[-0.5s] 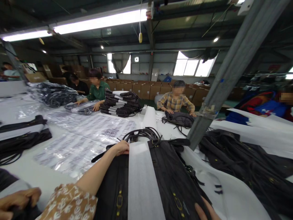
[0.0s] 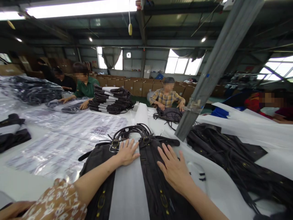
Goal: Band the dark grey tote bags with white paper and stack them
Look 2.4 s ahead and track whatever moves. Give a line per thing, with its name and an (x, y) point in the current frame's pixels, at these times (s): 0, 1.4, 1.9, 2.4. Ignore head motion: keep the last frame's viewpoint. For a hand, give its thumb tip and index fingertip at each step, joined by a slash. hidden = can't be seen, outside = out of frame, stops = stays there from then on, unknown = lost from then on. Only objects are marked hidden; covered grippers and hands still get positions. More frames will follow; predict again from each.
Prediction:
dark grey tote bag with white band: (133, 180) (124, 207) (121, 214) (121, 214)
left hand: (139, 153)/(139, 141) (68, 206)/(72, 204) unknown
right hand: (164, 163)/(162, 151) (198, 211)/(191, 216) outside unknown

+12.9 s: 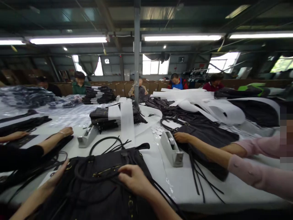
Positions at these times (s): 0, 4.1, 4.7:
dark grey tote bag: (103, 189) (125, 154) (126, 153)
right hand: (120, 175)/(118, 171) (140, 138)/(139, 139) (142, 136)/(142, 136)

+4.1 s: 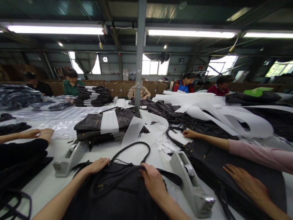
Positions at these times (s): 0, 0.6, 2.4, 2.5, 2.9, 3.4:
dark grey tote bag: (119, 196) (121, 189) outside outside outside outside
wide white paper band: (130, 137) (130, 137) outside outside outside outside
left hand: (110, 158)/(110, 161) (116, 151)/(115, 148) outside outside unknown
right hand: (143, 169)/(141, 169) (143, 157)/(143, 157) outside outside outside outside

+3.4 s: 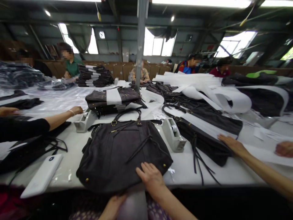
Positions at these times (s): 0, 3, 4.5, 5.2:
dark grey tote bag: (123, 154) (130, 131) (131, 120) (132, 125)
wide white paper band: (134, 205) (128, 114) stops
left hand: (127, 186)/(129, 185) (122, 117)/(122, 115) (139, 102)/(139, 103) (139, 100)/(135, 106)
right hand: (140, 173)/(136, 170) (139, 112)/(139, 112) unknown

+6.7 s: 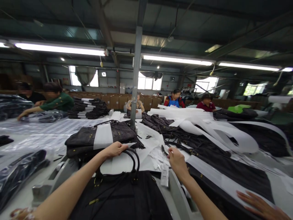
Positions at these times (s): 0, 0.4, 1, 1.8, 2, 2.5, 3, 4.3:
dark grey tote bag: (117, 199) (116, 192) (112, 185) (116, 184) (115, 185) (115, 185) (113, 186) (105, 200)
narrow white paper strip: (166, 153) (129, 180) (122, 158) (121, 142) (122, 142) (122, 144) (124, 140) (122, 131)
left hand: (130, 144)/(120, 151) (129, 142)/(122, 149) (125, 143)/(121, 148) (122, 136)/(121, 138) (122, 136)/(121, 138) (122, 139)/(122, 141) (122, 136)/(121, 137) (106, 159)/(108, 153)
right hand: (168, 152)/(165, 152) (127, 167)/(126, 170) (120, 156)/(122, 155) (121, 138)/(120, 145) stops

